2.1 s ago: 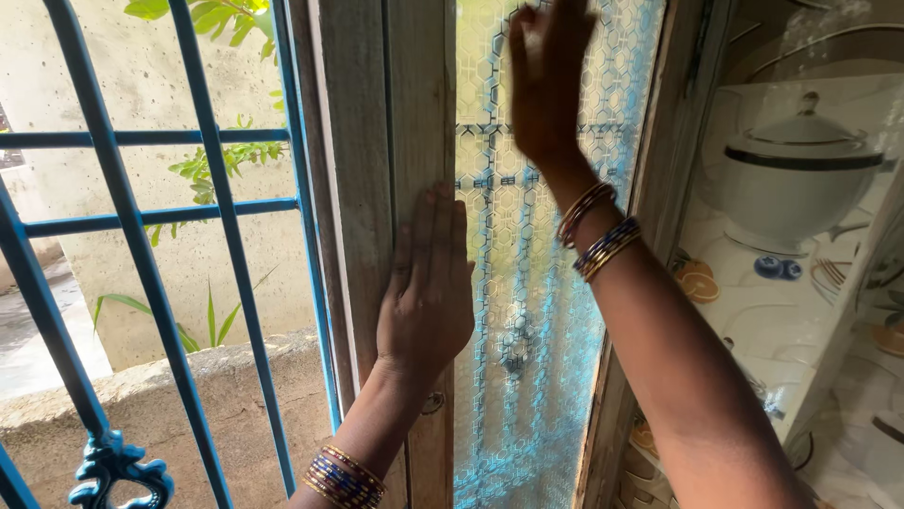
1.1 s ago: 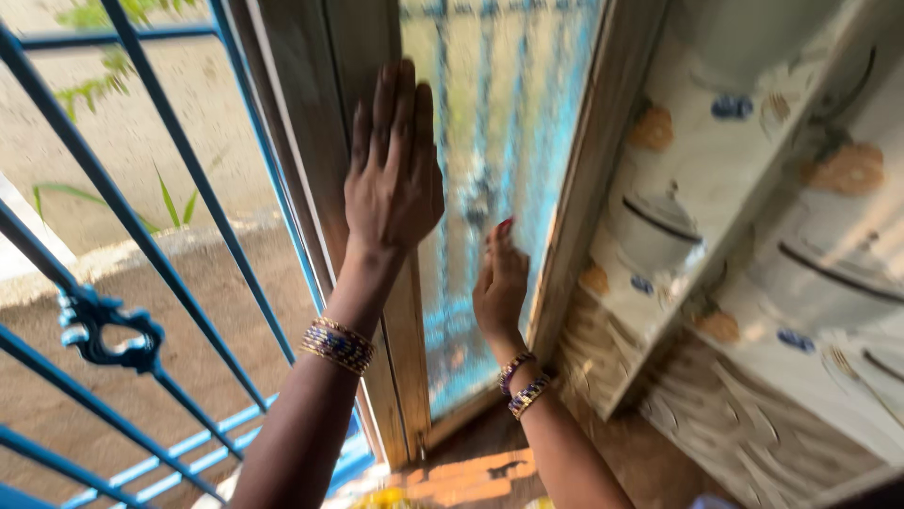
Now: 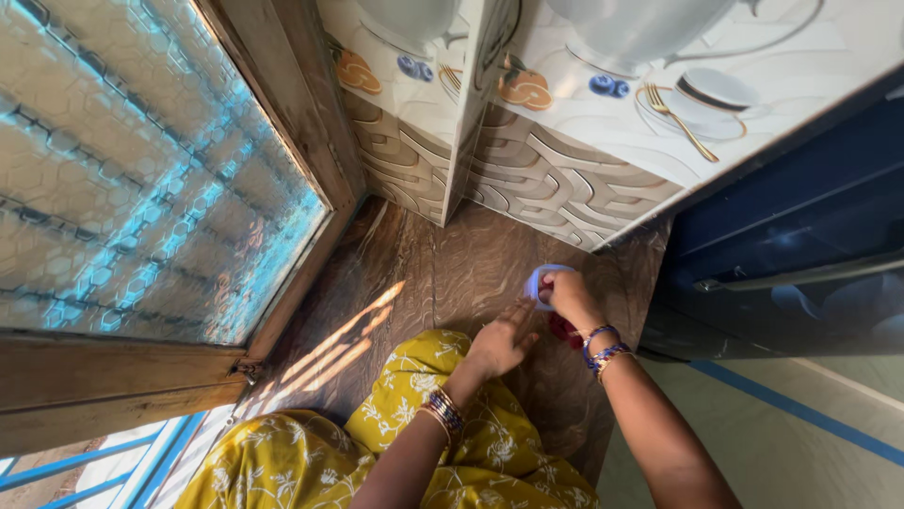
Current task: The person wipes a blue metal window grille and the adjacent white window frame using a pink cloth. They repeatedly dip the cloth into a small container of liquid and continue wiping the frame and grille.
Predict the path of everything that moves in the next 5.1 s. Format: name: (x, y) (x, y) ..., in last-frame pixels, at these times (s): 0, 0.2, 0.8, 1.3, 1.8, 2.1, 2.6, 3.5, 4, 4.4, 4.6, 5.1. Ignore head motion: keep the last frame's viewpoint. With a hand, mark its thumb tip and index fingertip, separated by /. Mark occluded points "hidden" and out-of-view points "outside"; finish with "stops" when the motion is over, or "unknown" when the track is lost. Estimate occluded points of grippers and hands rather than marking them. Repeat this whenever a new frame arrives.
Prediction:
small dark pink cloth: (547, 293) (519, 292) (436, 291) (367, 291) (367, 290) (373, 280) (369, 283) hidden hidden hidden hidden hidden
small lavender plastic container: (547, 286) (537, 287) (379, 289) (362, 293) (356, 302) (358, 308) (358, 308) (358, 308) (358, 308) (358, 308) (358, 308) (424, 319)
left hand: (534, 338)/(529, 299) (503, 329)/(495, 293) (327, 334)/(314, 315) (314, 356)/(311, 331) (332, 343)/(334, 318) (338, 329)/(345, 311) (340, 327)/(346, 310) (331, 335)/(341, 327) (332, 334)/(341, 326) (326, 337)/(337, 330) (324, 344)/(335, 336) (244, 372)/(254, 355)
right hand: (545, 291)/(542, 284) (531, 288)/(526, 284) (374, 300)/(375, 300) (365, 295)/(367, 293) (368, 299)/(369, 293) (369, 293)/(371, 281) (365, 299)/(362, 288) (374, 299)/(374, 289) (379, 299)/(374, 283) (360, 286)/(362, 276) (362, 287)/(372, 283) (433, 335)/(426, 325)

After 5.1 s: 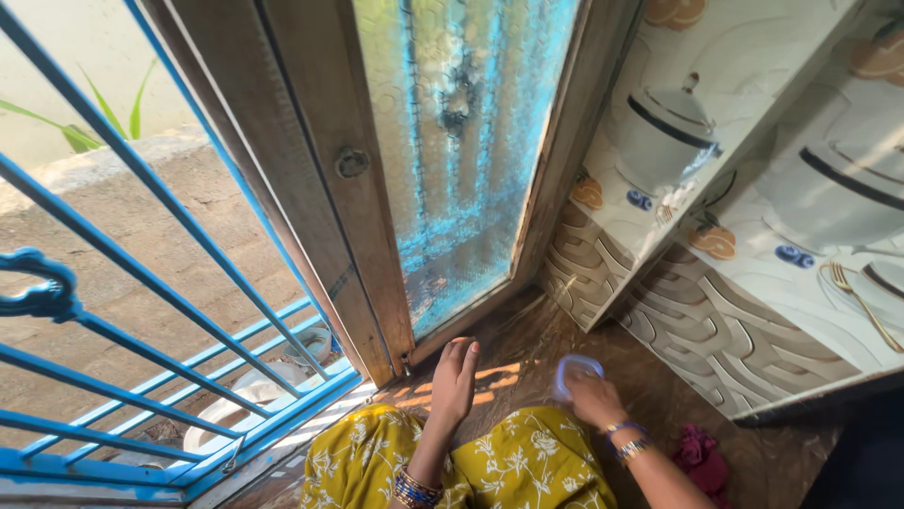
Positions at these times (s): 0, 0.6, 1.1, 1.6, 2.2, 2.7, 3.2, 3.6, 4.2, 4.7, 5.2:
small dark pink cloth: hidden (642, 418) (481, 338) (498, 344) (527, 332) outside outside (450, 14) (377, 96) outside outside
small lavender plastic container: (576, 376) (633, 440) (644, 475) hidden hidden hidden hidden hidden hidden hidden hidden
left hand: (474, 345)/(470, 340) (432, 264)/(406, 214) (478, 350)/(475, 337) (434, 311)/(440, 320) (418, 290)/(408, 281) (356, 76)/outside (352, 72)/outside (342, 73)/outside (325, 80)/outside (318, 95)/(299, 5) (318, 154)/(298, 100)
right hand: (573, 396)/(568, 385) (612, 413)/(608, 396) (485, 348)/(485, 332) (534, 335)/(525, 337) (529, 282)/(529, 284) outside outside (407, 85)/outside (385, 132)/(374, 83) outside outside

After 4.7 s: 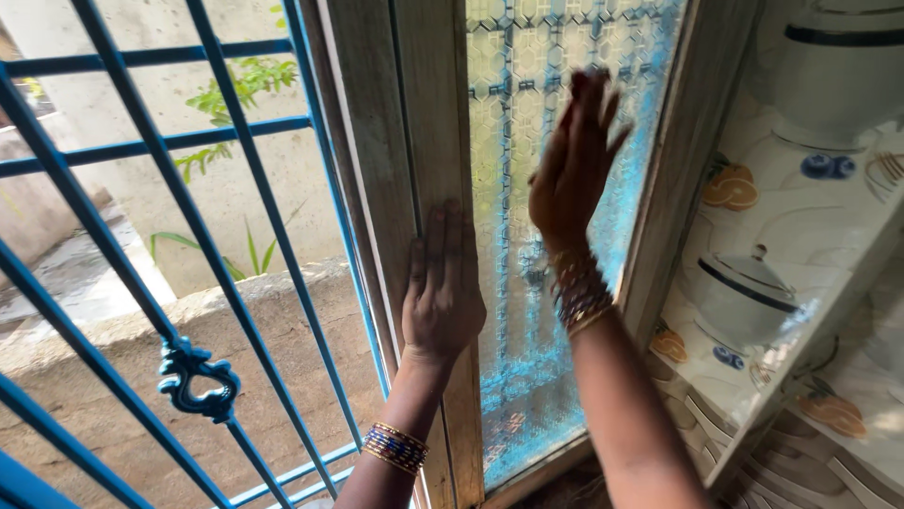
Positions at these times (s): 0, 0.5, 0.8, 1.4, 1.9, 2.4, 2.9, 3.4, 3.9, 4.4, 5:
small dark pink cloth: (585, 82) (560, 84) (519, 208) (555, 130) (558, 137) (646, 125) (629, 213) (617, 276) (586, 340) (574, 320) (532, 396)
wood-framed window panel with textured glass: (548, 226) (548, 226) (548, 226) (592, 245) (577, 221) (583, 211) (581, 229) (579, 246) (577, 260) stops
left hand: (458, 270)/(457, 214) (449, 311)/(444, 273) (439, 333)/(453, 307) (520, 364)/(519, 366) (502, 340)/(513, 339) (510, 349)/(521, 341) (521, 357)/(536, 361) (525, 352)/(524, 338) (525, 359)/(513, 358) (518, 357)/(512, 358) (527, 365)/(513, 358)
right hand: (556, 137)/(583, 88) (539, 151)/(561, 94) (501, 250)/(523, 201) (541, 214)/(563, 130) (531, 222)/(549, 116) (612, 185)/(644, 110) (663, 69)/(710, 13) (586, 319)/(609, 276) (574, 358)/(585, 327) (584, 307)/(583, 297) (532, 369)/(530, 352)

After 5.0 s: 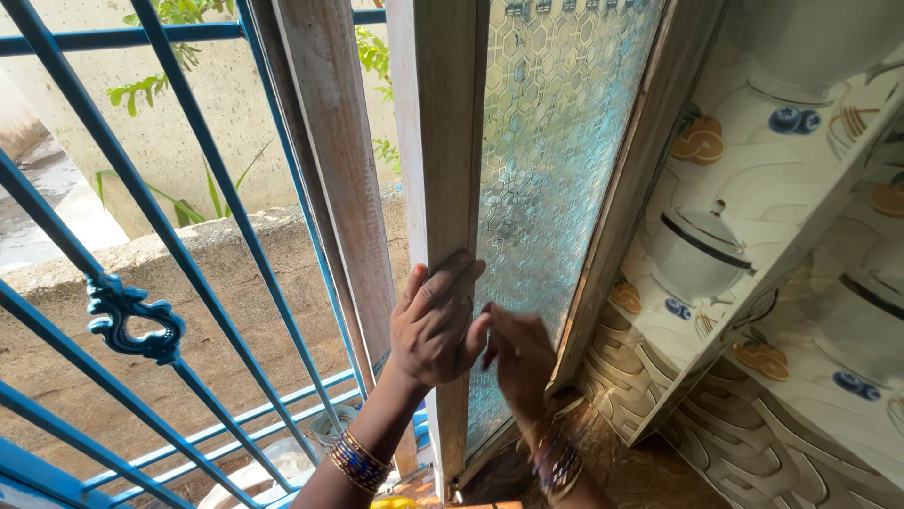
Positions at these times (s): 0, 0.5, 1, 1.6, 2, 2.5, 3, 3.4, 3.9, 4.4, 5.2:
small dark pink cloth: (490, 339) (483, 350) (523, 249) (552, 255) (523, 232) (574, 227) (571, 295) (503, 281) (492, 301) (460, 325) (388, 362)
wood-framed window panel with textured glass: (537, 205) (537, 206) (538, 196) (539, 204) (539, 206) (545, 197) (561, 197) (542, 198) (529, 241) (535, 233) (535, 231)
left hand: (484, 308)/(471, 302) (492, 307)/(474, 279) (475, 286)/(470, 258) (488, 296)/(470, 259) (498, 298)/(464, 256) (534, 315)/(477, 276) (558, 338)/(496, 297) (533, 361)/(480, 289) (463, 356)/(463, 278) (481, 390)/(454, 303) (468, 290)/(459, 277)
right hand: (491, 313)/(490, 296) (491, 319)/(489, 313) (505, 269)/(513, 263) (561, 246)/(565, 240) (526, 249)/(528, 248) (581, 212)/(585, 209) (583, 290)/(582, 286) (508, 306)/(509, 294) (487, 311)/(496, 307) (468, 296)/(461, 276) (416, 320)/(433, 293)

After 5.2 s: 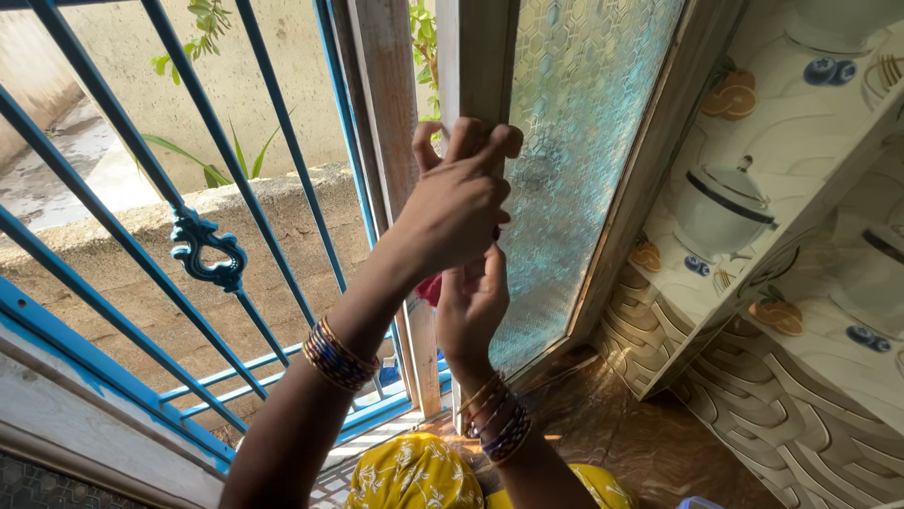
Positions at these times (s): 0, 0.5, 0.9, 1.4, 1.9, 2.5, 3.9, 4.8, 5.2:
small dark pink cloth: (431, 287) (434, 268) (464, 277) (496, 286) (481, 288) (503, 255) (449, 213) (454, 237) (517, 299)
wood-framed window panel with textured glass: (565, 177) (564, 164) (566, 166) (570, 174) (574, 173) (563, 165) (559, 159) (549, 165) (554, 169)
left hand: (503, 224)/(496, 213) (504, 211)/(486, 205) (504, 224)/(487, 219) (509, 224)/(492, 220) (508, 216)/(494, 221) (481, 213)/(474, 198) (529, 281)/(507, 243) (478, 315)/(478, 305) (461, 239)/(468, 220)
right hand: (456, 251)/(471, 229) (454, 234)/(459, 238) (456, 253)/(457, 231) (527, 262)/(519, 252) (493, 245)/(506, 224) (516, 231)/(529, 219) (463, 219)/(460, 203) (456, 264)/(448, 247) (527, 264)/(521, 253)

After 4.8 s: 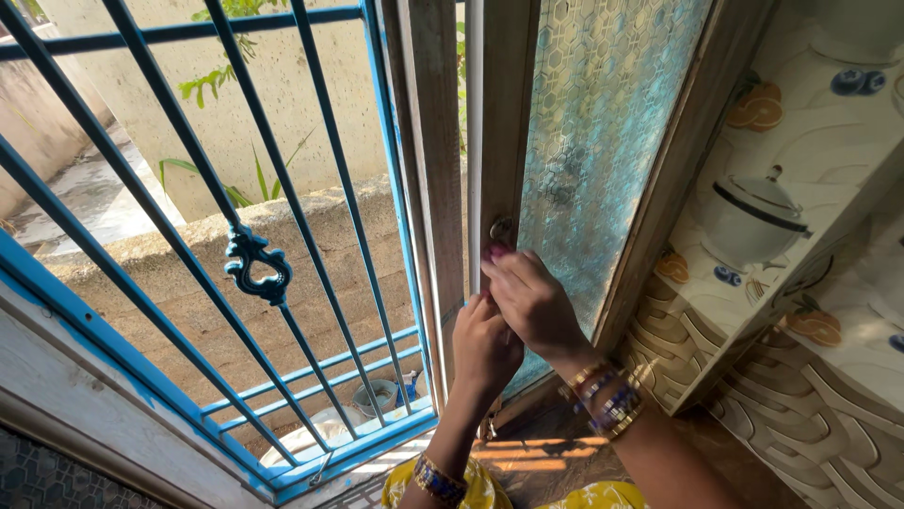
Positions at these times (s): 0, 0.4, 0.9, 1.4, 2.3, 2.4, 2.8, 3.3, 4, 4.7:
small dark pink cloth: (496, 253) (557, 314) (522, 272) (499, 265) (460, 282) (465, 283) (486, 285) (520, 204) (489, 266) (485, 331)
wood-framed window panel with textured glass: (583, 184) (591, 187) (596, 176) (590, 170) (588, 174) (594, 177) (594, 172) (591, 176) (589, 184) (608, 196)
left hand: (516, 330)/(517, 320) (501, 255)/(510, 237) (519, 221)/(510, 219) (516, 220)/(508, 213) (507, 219)/(507, 211) (508, 218)/(512, 212) (522, 230)/(514, 223) (517, 232)/(515, 223) (512, 220)/(513, 216) (531, 230)/(506, 238)
right hand: (498, 279)/(490, 263) (567, 280)/(560, 268) (535, 237)/(532, 223) (500, 250)/(503, 237) (467, 254)/(485, 228) (434, 271)/(441, 242) (497, 249)/(509, 237) (502, 253)/(510, 236) (482, 281)/(485, 270) (510, 279)/(523, 259)

